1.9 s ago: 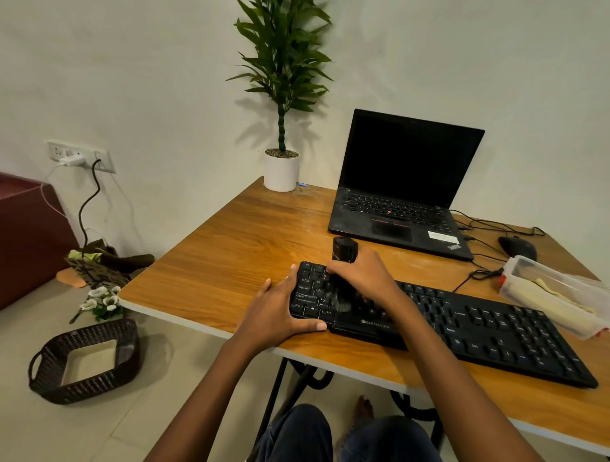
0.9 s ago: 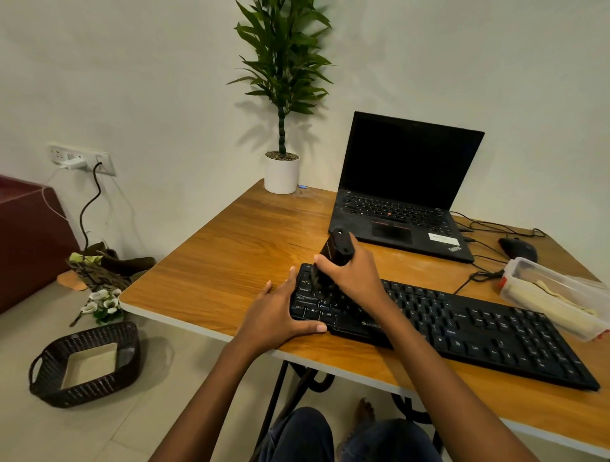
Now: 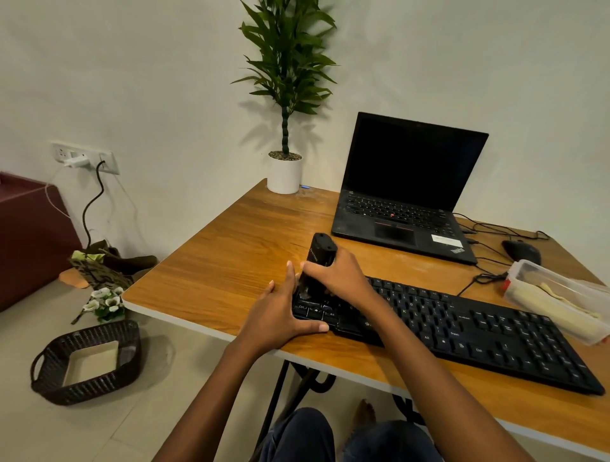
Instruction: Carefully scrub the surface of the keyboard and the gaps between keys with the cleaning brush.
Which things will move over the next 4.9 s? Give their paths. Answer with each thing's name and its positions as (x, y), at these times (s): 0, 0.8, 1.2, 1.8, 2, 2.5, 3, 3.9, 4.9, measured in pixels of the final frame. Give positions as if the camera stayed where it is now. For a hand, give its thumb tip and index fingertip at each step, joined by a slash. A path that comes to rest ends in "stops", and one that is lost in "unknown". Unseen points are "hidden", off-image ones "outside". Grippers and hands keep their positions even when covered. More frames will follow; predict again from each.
black cleaning brush: (316, 267) (330, 260) (351, 266) (341, 287) (344, 270) (343, 285) (348, 268) (349, 275) (328, 288)
right hand: (303, 258)/(314, 254) (313, 255)/(325, 251) (334, 257)/(344, 258) (321, 278)/(330, 281) (327, 261)/(337, 265) (329, 273)/(338, 279) (330, 257)/(342, 261) (330, 267)/(341, 263) (311, 274)/(321, 278)

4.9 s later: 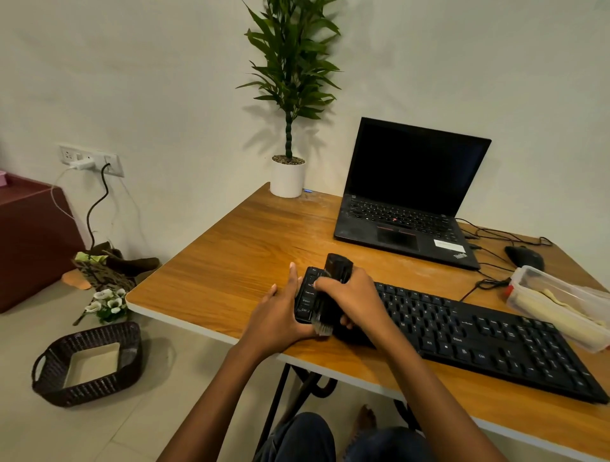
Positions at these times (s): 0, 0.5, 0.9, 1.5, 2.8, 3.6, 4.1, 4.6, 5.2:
black cleaning brush: (331, 292) (328, 268) (323, 268) (320, 276) (384, 313) (438, 301) (364, 280) (340, 259) (405, 263)
right hand: (314, 278)/(324, 282) (315, 254)/(325, 261) (310, 255)/(318, 263) (316, 289)/(312, 272) (383, 334)/(360, 309) (444, 321)/(414, 303) (360, 295)/(348, 280) (334, 272)/(332, 259) (393, 272)/(398, 265)

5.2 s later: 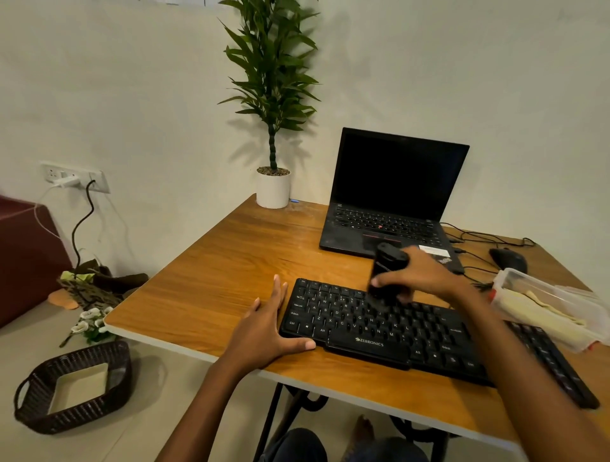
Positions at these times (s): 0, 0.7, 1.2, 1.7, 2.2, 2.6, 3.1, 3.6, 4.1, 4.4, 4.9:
black cleaning brush: (386, 273) (388, 277) (374, 276) (480, 295) (443, 304) (425, 310) (497, 342) (524, 342) (519, 326) outside (574, 336)
left hand: (320, 340)/(277, 270) (318, 342)/(294, 284) (326, 345)/(298, 285) (322, 335)/(299, 282) (319, 338)/(299, 284) (400, 371)/(381, 286) (447, 379)/(443, 301) (442, 375)/(440, 298) (437, 374)/(441, 297) (430, 371)/(435, 296) (426, 372)/(431, 296)
right hand: (375, 283)/(379, 275) (373, 271)/(385, 271) (362, 271)/(372, 275) (461, 288)/(474, 296) (426, 298)/(439, 297) (405, 299)/(419, 296) (466, 331)/(481, 330) (495, 335)/(511, 323) (498, 321)/(509, 308) (574, 342)/(598, 330) (547, 327)/(560, 318)

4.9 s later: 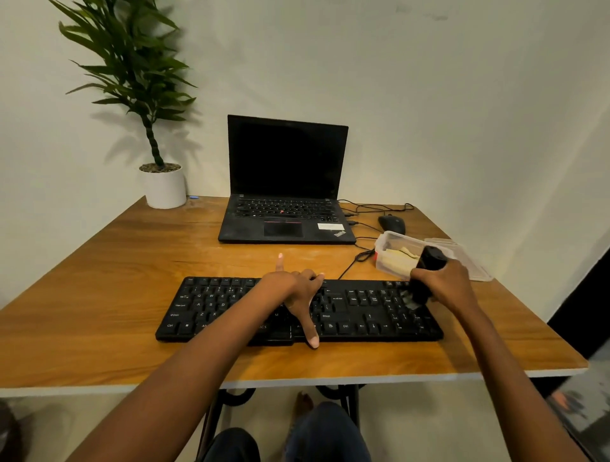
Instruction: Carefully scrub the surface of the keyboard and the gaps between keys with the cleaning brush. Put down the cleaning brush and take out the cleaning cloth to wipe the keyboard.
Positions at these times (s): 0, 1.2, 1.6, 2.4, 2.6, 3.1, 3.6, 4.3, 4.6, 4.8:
black cleaning brush: (424, 276) (468, 272) (496, 326) (467, 316) stops
yellow cleaning cloth: (400, 261) (400, 261) (400, 261) (400, 261) (400, 261) (408, 261) (377, 217) (332, 315) (338, 312) (355, 320)
left hand: (318, 337)/(322, 267) (317, 339)/(322, 271) (318, 339)/(328, 266) (316, 330)/(325, 257) (316, 328)/(325, 256) (314, 335)/(323, 261) (339, 232)/(325, 209) (337, 289)/(329, 257) (339, 283)/(338, 286) (351, 284)/(346, 298)
right hand: (408, 274)/(418, 264) (452, 256)/(460, 255) (496, 312)/(500, 307) (439, 256)/(440, 250) (404, 251)/(400, 250) (400, 259)/(400, 261) (391, 188)/(396, 188) (337, 289)/(330, 284) (351, 298)/(342, 269) (362, 301)/(361, 282)

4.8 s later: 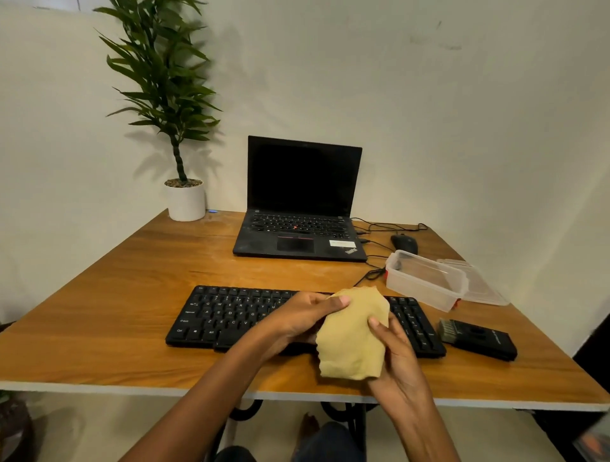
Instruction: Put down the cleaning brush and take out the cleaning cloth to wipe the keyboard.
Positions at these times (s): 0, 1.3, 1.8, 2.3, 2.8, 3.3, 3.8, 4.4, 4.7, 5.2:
yellow cleaning cloth: (353, 334) (410, 310) (360, 313) (396, 289) (333, 307) (344, 304) (293, 315) (359, 270) (314, 302) (211, 329)
left hand: (353, 299)/(348, 313) (302, 346)/(303, 279) (306, 347)/(305, 276) (304, 345)/(301, 275) (304, 345)/(300, 265) (274, 350)/(270, 274) (231, 352)/(223, 281) (187, 342)/(164, 277) (193, 349)/(159, 277) (192, 349)/(156, 277)
right hand: (362, 316)/(363, 298) (432, 295)/(438, 280) (335, 314)/(332, 291) (419, 274)/(417, 258) (306, 300)/(308, 279) (361, 288)/(358, 273) (267, 322)/(265, 291) (367, 273)/(373, 256) (286, 306)/(290, 279) (226, 324)/(212, 304)

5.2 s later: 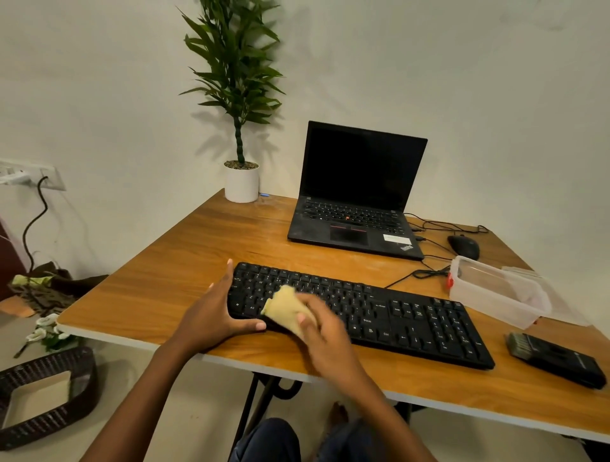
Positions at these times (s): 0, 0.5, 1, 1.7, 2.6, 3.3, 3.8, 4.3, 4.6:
yellow cleaning cloth: (289, 311) (377, 291) (265, 312) (302, 277) (354, 227) (250, 282) (274, 314) (478, 323) (417, 295)
left hand: (268, 327)/(231, 254) (268, 328)/(227, 252) (268, 327)/(228, 251) (251, 321)/(208, 252) (248, 318)/(201, 251) (249, 312)/(200, 241) (245, 314)/(217, 248) (299, 332)/(285, 262) (375, 338)/(367, 271)
right hand: (301, 308)/(288, 286) (349, 284)/(353, 265) (260, 317)/(241, 304) (276, 281)/(275, 251) (359, 233)/(364, 213) (235, 299)/(216, 281) (264, 336)/(238, 322) (503, 297)/(492, 279) (420, 296)/(410, 280)

